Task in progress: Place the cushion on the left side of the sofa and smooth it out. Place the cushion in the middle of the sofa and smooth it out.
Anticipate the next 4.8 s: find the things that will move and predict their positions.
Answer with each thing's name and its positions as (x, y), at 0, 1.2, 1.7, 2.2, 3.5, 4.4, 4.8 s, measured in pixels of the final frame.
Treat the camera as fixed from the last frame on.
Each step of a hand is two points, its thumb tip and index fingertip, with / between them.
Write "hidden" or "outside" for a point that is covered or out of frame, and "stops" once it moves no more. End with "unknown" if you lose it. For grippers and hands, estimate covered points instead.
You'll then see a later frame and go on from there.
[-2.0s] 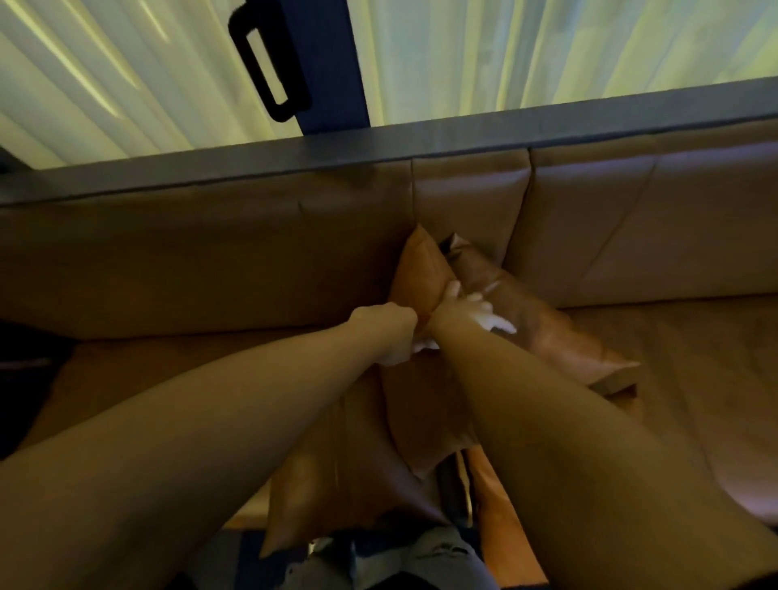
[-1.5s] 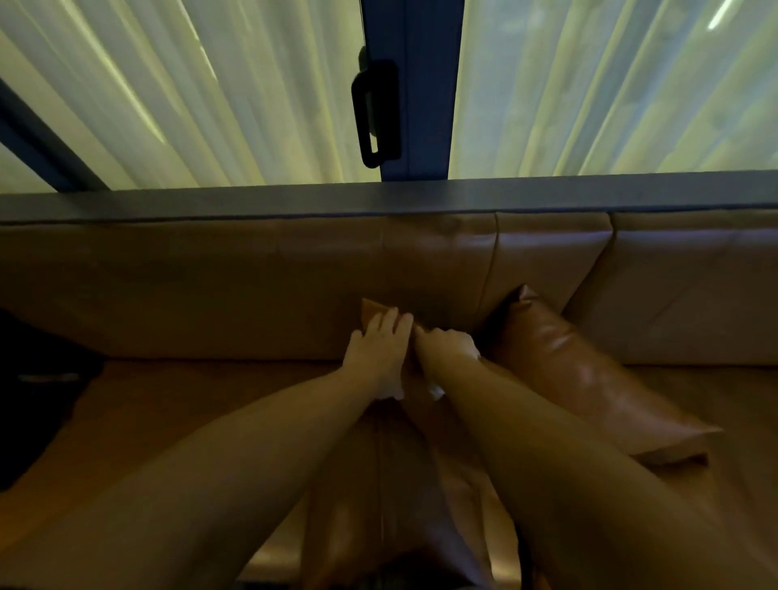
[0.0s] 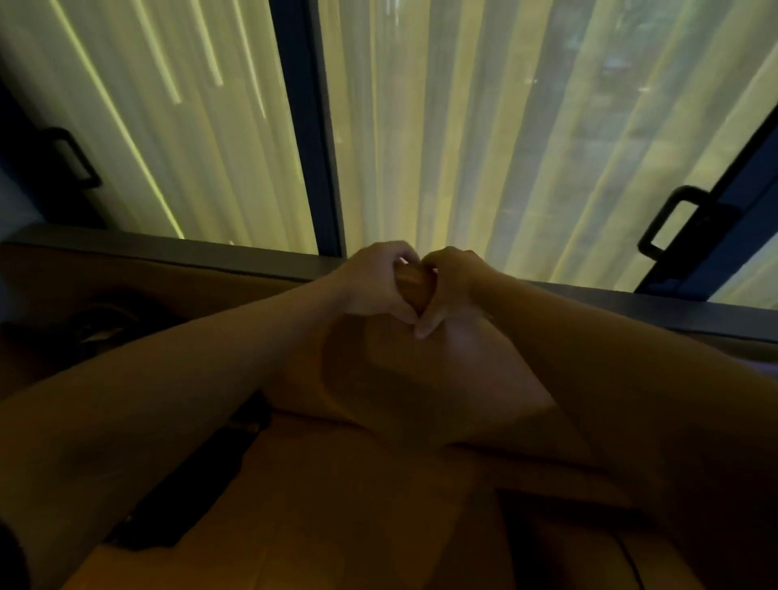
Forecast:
tan leather cushion: (413, 359) (421, 414) (429, 411) (424, 412) (439, 423) (454, 420) (454, 420)
dark brown leather cushion: (583, 545) (583, 545) (583, 545) (583, 545) (583, 545) (583, 545) outside
left hand: (428, 313)/(417, 262) (393, 412)/(393, 373) (421, 460)/(432, 409) (383, 437)/(381, 370) (375, 406)/(374, 371) (578, 527)/(587, 494) (614, 585)/(583, 503)
right hand: (415, 336)/(423, 281) (436, 417)/(437, 382) (426, 470)/(412, 449) (441, 431)/(438, 383) (485, 410)/(500, 395) (607, 524)/(612, 495) (611, 571)/(614, 515)

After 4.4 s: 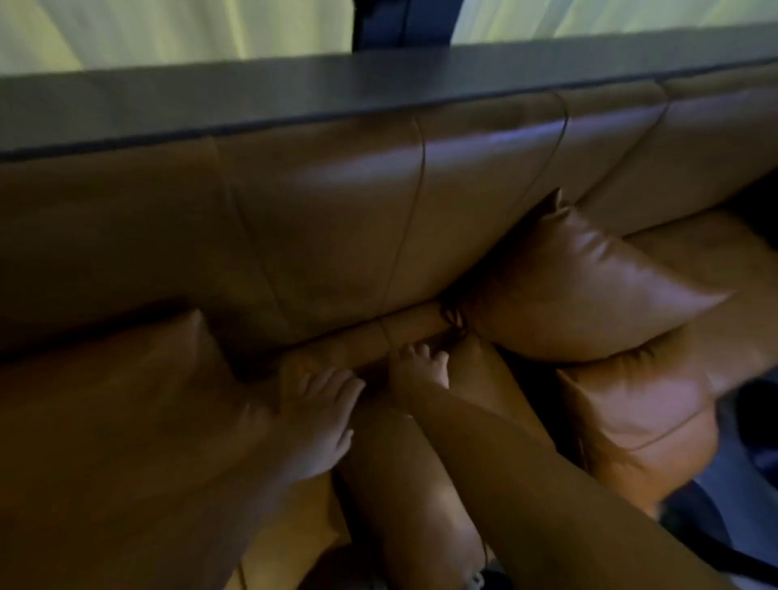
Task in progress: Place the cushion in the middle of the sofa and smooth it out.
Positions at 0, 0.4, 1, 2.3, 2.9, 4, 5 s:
dark brown leather cushion: (425, 462) (428, 462) (425, 480) (409, 344) (385, 334) (396, 315) hidden
left hand: (352, 434)/(358, 385) (414, 438)/(379, 363) (412, 391)/(396, 398) (401, 357)/(369, 280) (337, 339)/(315, 262) (377, 291)/(365, 245) unknown
right hand: (391, 397)/(395, 356) (410, 425)/(410, 358) (443, 428)/(401, 377) (445, 329)/(432, 278) (423, 318)/(410, 256) (371, 341)/(356, 274) unknown

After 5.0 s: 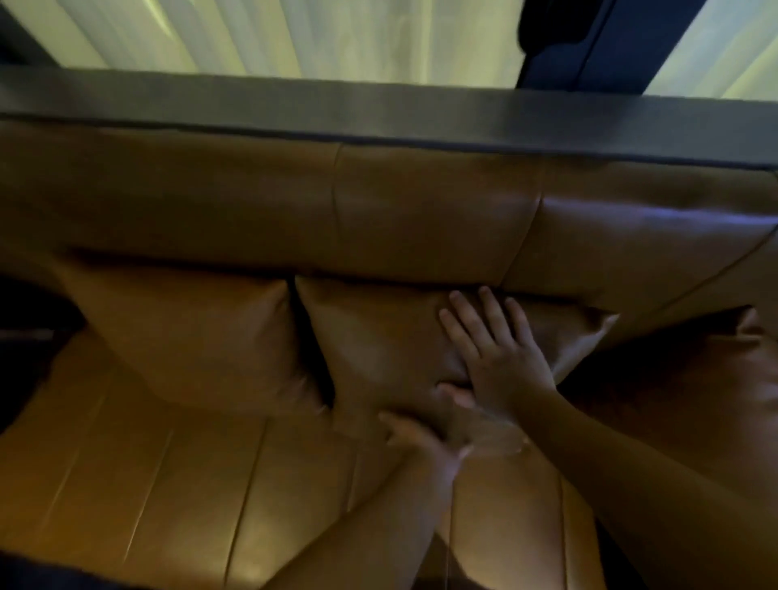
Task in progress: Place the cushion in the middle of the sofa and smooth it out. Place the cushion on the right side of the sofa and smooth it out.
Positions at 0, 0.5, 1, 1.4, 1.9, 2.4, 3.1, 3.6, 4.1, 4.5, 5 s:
tan leather cushion: (693, 408) (693, 408) (693, 408) (693, 408) outside outside outside outside outside outside outside

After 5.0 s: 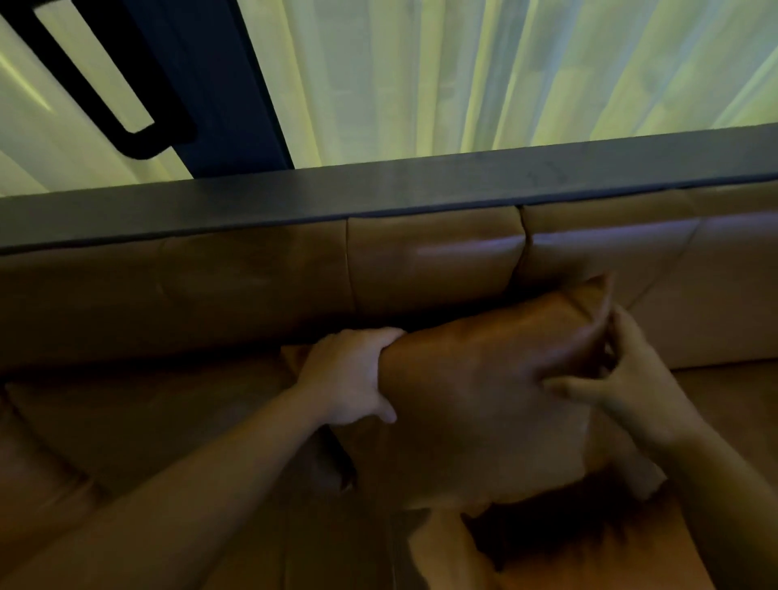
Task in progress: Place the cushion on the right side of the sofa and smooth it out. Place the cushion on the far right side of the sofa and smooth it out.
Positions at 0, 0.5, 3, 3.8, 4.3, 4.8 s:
tan leather cushion: (474, 401) (446, 406) (443, 391) (444, 403) stops
orange-brown leather cushion: (596, 547) (596, 547) (596, 547) outside hidden hidden
left hand: (407, 420)/(415, 334) (413, 412)/(416, 331) (434, 474)/(463, 436) (601, 504)/(579, 467) outside/(702, 281) unknown
right hand: (546, 394)/(564, 310) (456, 424)/(455, 346) (471, 407)/(477, 349) outside/(600, 565) unknown

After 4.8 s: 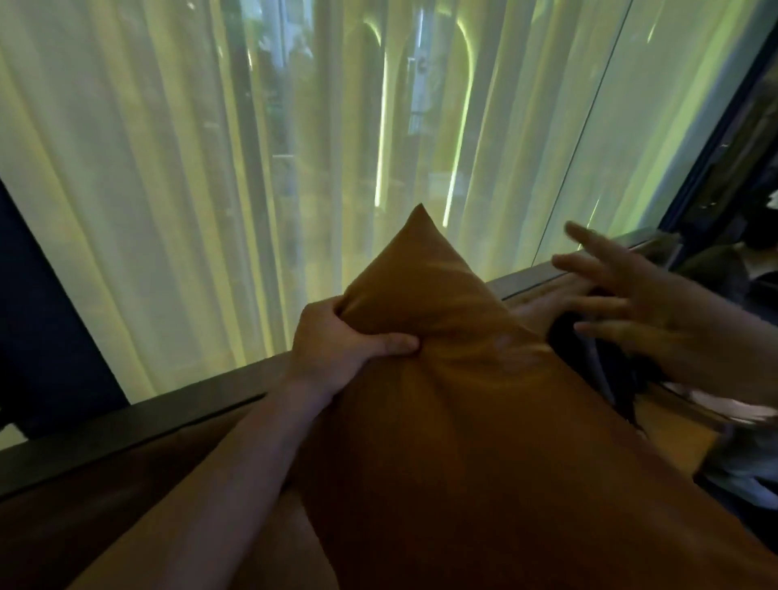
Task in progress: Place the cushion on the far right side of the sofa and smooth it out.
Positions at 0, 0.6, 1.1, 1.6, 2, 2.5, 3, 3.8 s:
orange-brown leather cushion: (486, 450) (523, 383) (504, 409) (473, 430) (457, 433) (452, 425) (446, 426) (446, 428)
left hand: (424, 352)/(380, 311) (486, 445)/(457, 394) (477, 450)/(444, 435) (450, 458)/(421, 407) (416, 448)/(406, 434) (419, 440)/(402, 415) (445, 493)/(417, 437) (425, 469)/(404, 427)
right hand: (581, 364)/(552, 254) (508, 394)/(488, 359) (518, 426)/(474, 391) (462, 458)/(437, 424) (462, 446)/(433, 407) (452, 436)/(436, 402) (447, 469)/(427, 428) (449, 432)/(440, 402)

